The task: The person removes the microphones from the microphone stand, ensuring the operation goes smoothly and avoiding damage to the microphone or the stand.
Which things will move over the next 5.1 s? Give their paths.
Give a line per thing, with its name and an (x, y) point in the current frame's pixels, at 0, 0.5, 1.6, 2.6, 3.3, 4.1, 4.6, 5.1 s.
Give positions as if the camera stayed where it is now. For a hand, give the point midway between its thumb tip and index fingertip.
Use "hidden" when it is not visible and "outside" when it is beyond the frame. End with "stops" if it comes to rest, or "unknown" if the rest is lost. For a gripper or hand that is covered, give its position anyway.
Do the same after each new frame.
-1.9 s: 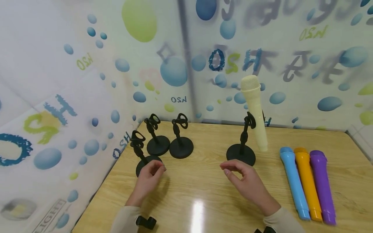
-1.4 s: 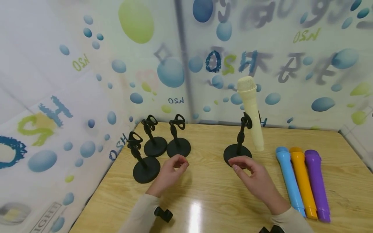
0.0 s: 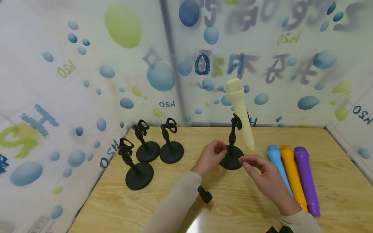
cream microphone: (241, 112) (241, 112) (239, 121) (236, 131) (240, 138) (240, 141) (238, 141) (235, 141)
black microphone stand: (232, 141) (232, 141) (228, 152) (226, 163) (228, 172) (229, 175) stops
left hand: (224, 148) (232, 146) (229, 158) (227, 171) (230, 179) (231, 182) stops
right hand: (239, 161) (240, 163) (241, 165) (257, 156) (249, 144) (236, 141) (234, 141) (232, 141)

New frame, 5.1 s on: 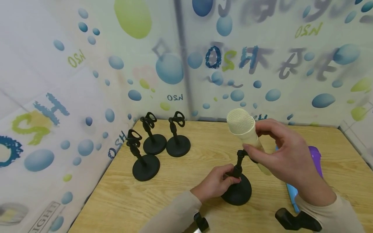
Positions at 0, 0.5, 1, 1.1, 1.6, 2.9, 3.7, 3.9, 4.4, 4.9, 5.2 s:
cream microphone: (249, 138) (250, 138) (249, 137) (249, 137) (249, 136) (246, 129) (244, 125) (244, 124) (244, 121) (243, 119) (243, 117)
right hand: (244, 139) (244, 139) (243, 138) (243, 137) (242, 136) (239, 130) (238, 125) (237, 125) (237, 123) (237, 121) (237, 118)

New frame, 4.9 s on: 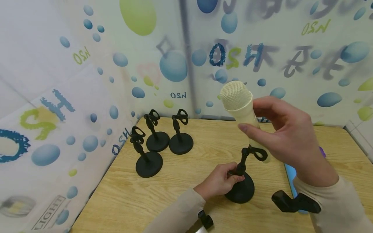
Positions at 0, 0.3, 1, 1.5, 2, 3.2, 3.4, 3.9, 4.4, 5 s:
cream microphone: (247, 117) (246, 115) (242, 110) (238, 105) (236, 96) (291, 118) (298, 126) (312, 144) (326, 160) (339, 174)
right hand: (241, 119) (240, 116) (238, 112) (234, 108) (232, 99) (282, 109) (290, 114) (307, 129) (322, 141) (342, 152)

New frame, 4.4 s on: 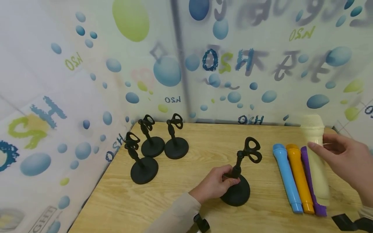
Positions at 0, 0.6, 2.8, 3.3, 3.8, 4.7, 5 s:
cream microphone: (316, 159) (329, 172) hidden (329, 182) stops
right hand: (312, 140) (331, 151) unknown

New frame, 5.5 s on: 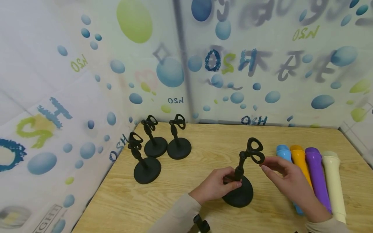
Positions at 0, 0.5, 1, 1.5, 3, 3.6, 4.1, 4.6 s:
right hand: (260, 163) (250, 166) (245, 169) (240, 170) (235, 171) stops

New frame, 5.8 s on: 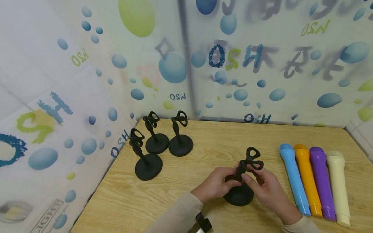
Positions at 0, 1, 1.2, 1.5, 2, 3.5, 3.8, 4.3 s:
black microphone stand: (240, 175) (236, 173) (233, 172) (230, 172) (223, 170) (195, 163) (185, 160) (176, 157)
left hand: (241, 182) (237, 181) (234, 180) (232, 179) (225, 178) (198, 170) (188, 167) (179, 163)

